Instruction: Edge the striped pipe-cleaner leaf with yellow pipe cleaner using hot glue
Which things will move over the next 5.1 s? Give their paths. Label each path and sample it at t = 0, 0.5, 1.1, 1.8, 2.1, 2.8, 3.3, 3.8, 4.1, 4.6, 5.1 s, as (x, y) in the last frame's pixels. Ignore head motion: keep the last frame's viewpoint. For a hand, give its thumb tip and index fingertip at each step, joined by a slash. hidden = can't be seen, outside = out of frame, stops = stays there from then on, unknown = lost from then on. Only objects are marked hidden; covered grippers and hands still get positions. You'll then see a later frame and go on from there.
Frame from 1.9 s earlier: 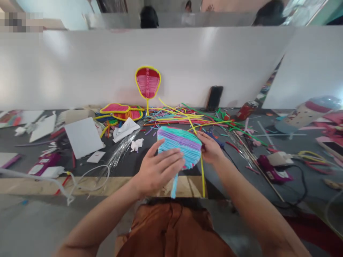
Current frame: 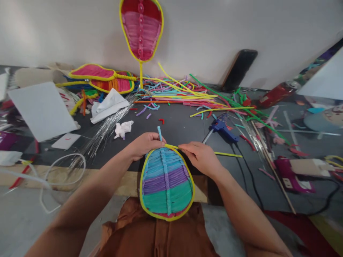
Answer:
striped blue, purple and green pipe-cleaner leaf: (167, 183) (167, 191) (168, 181) (168, 185) (168, 187) (170, 186) (170, 185) (169, 179) (168, 181) (168, 180) (162, 183)
yellow pipe cleaner: (206, 151) (200, 158) (204, 160) (211, 163) (213, 163) (214, 161) (215, 159) (208, 168) (173, 151) (179, 151) (188, 170)
left hand: (167, 146)/(166, 145) (161, 150)/(159, 148) (164, 145)/(162, 142) (169, 150)/(167, 147) (166, 165)/(169, 153) (170, 164)/(170, 159) (169, 159)/(167, 155) (165, 150)/(162, 146) (166, 152)/(162, 147) (165, 147)/(161, 141) (163, 149)/(160, 142)
right hand: (184, 149)/(177, 147) (183, 159)/(174, 156) (182, 155)/(174, 148) (178, 153)/(169, 150) (182, 154)/(174, 153) (183, 159)/(174, 159) (181, 163)/(178, 150) (181, 162)/(174, 153) (183, 159)/(175, 153) (187, 157)/(176, 152) (182, 170)/(176, 155)

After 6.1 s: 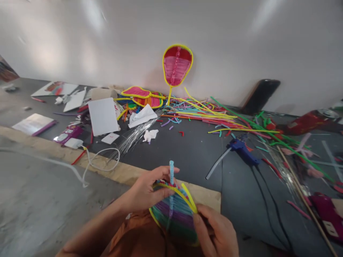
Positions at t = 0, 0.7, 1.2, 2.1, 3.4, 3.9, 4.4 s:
striped blue, purple and green pipe-cleaner leaf: (173, 213) (177, 216) (177, 215) (175, 201) (173, 194) (173, 192) (171, 192)
yellow pipe cleaner: (190, 200) (200, 192) (194, 190) (222, 199) (213, 188) (212, 187) (208, 185)
blue hot glue gun: (243, 151) (243, 151) (243, 151) (252, 141) (213, 167) stops
left hand: (174, 190)/(177, 174) (179, 198)/(183, 180) (177, 185)/(178, 188) (180, 172)/(180, 175) (177, 174)/(177, 170) stops
right hand: (196, 220)/(189, 207) (215, 197)/(204, 193) (211, 196)/(197, 192) (249, 146)/(252, 134) (216, 166)/(207, 163) (215, 166)/(209, 162) unknown

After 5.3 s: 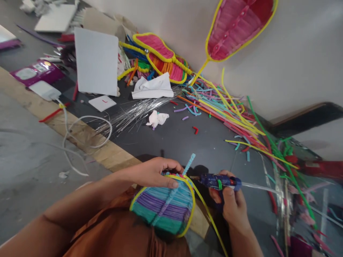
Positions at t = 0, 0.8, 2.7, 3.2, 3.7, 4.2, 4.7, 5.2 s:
striped blue, purple and green pipe-cleaner leaf: (165, 206) (167, 203) (164, 232) (156, 227) (158, 232) (172, 222) (174, 223) (175, 228)
yellow pipe cleaner: (208, 213) (218, 218) (215, 228) (199, 227) (211, 243) (231, 245) (233, 248) (235, 256)
blue hot glue gun: (221, 183) (236, 182) (231, 209) (226, 202) (221, 195) (216, 189) (218, 193) (238, 196)
left hand: (179, 187)/(181, 179) (181, 183)/(180, 177) (211, 204)/(208, 190) (206, 221)/(200, 196) (202, 215)/(196, 196) (209, 185)/(195, 182) (210, 194)/(198, 183) (210, 194)/(211, 175)
right hand: (225, 185)/(219, 175) (253, 174)/(233, 196) (228, 231)/(216, 209) unknown

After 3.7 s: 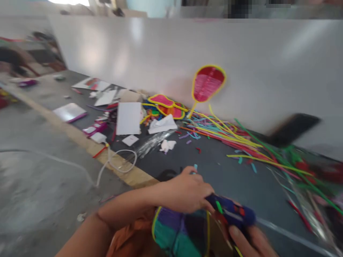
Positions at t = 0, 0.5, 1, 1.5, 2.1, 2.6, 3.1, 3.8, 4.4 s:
striped blue, purple and green pipe-cleaner leaf: (181, 230) (190, 218) (192, 217) (192, 218) (193, 217) (192, 216) (193, 216) (191, 216) (189, 219)
yellow pipe cleaner: (225, 236) (237, 238) (236, 239) (236, 240) (236, 241) (237, 245) (238, 249) (236, 252) (220, 246)
blue hot glue gun: (228, 197) (223, 192) (224, 195) (240, 194) (235, 196) (231, 194) (228, 194) (231, 204) (240, 213)
left hand: (213, 211)/(207, 199) (213, 185)/(205, 188) (214, 191)/(207, 188) (213, 190)/(213, 178) (214, 184)/(211, 182) (210, 182)/(207, 179) (213, 184)/(212, 181) (212, 189)/(206, 192) (211, 199)/(215, 191)

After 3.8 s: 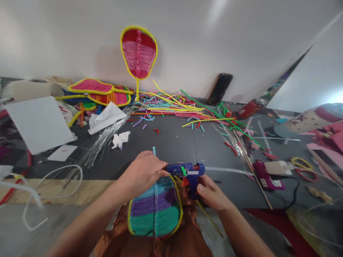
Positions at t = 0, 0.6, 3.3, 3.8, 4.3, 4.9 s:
striped blue, purple and green pipe-cleaner leaf: (155, 204) (156, 207) (154, 195) (149, 185) (145, 174) (143, 174)
yellow pipe cleaner: (199, 204) (189, 207) (189, 202) stops
blue hot glue gun: (188, 172) (195, 175) (234, 157) (234, 153) (235, 150) (231, 146)
left hand: (169, 169)/(167, 173) (171, 178)/(174, 168) (142, 179)/(141, 165) unknown
right hand: (197, 187)/(184, 178) (200, 176)/(193, 166) (234, 155)/(231, 157) (257, 148)/(228, 149) (230, 163)/(229, 146) (220, 159)/(225, 139)

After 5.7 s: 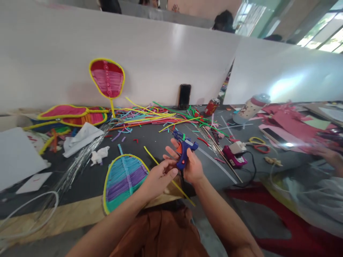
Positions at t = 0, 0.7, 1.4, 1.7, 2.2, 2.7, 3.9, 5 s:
blue hot glue gun: (184, 146) (175, 161) (167, 164) (162, 166) (168, 174) (167, 175) (171, 181) (176, 187)
black power plug with cord: (240, 154) (240, 154) (240, 154) (240, 153) (242, 156) (241, 156) (242, 154) (255, 161)
left hand: (179, 169)/(180, 165) (183, 180)/(179, 174) (179, 189)/(174, 180) (174, 192)/(170, 184) (167, 189)/(172, 189) (164, 183)/(173, 186) (176, 203)/(175, 202) (179, 205)/(178, 207)
right hand: (185, 149)/(179, 141) (204, 182)/(200, 170) (248, 156)/(247, 156) (237, 152)/(241, 150) (241, 159)/(241, 157) (241, 160)/(242, 156) (243, 153)/(244, 154) (257, 150)/(255, 154)

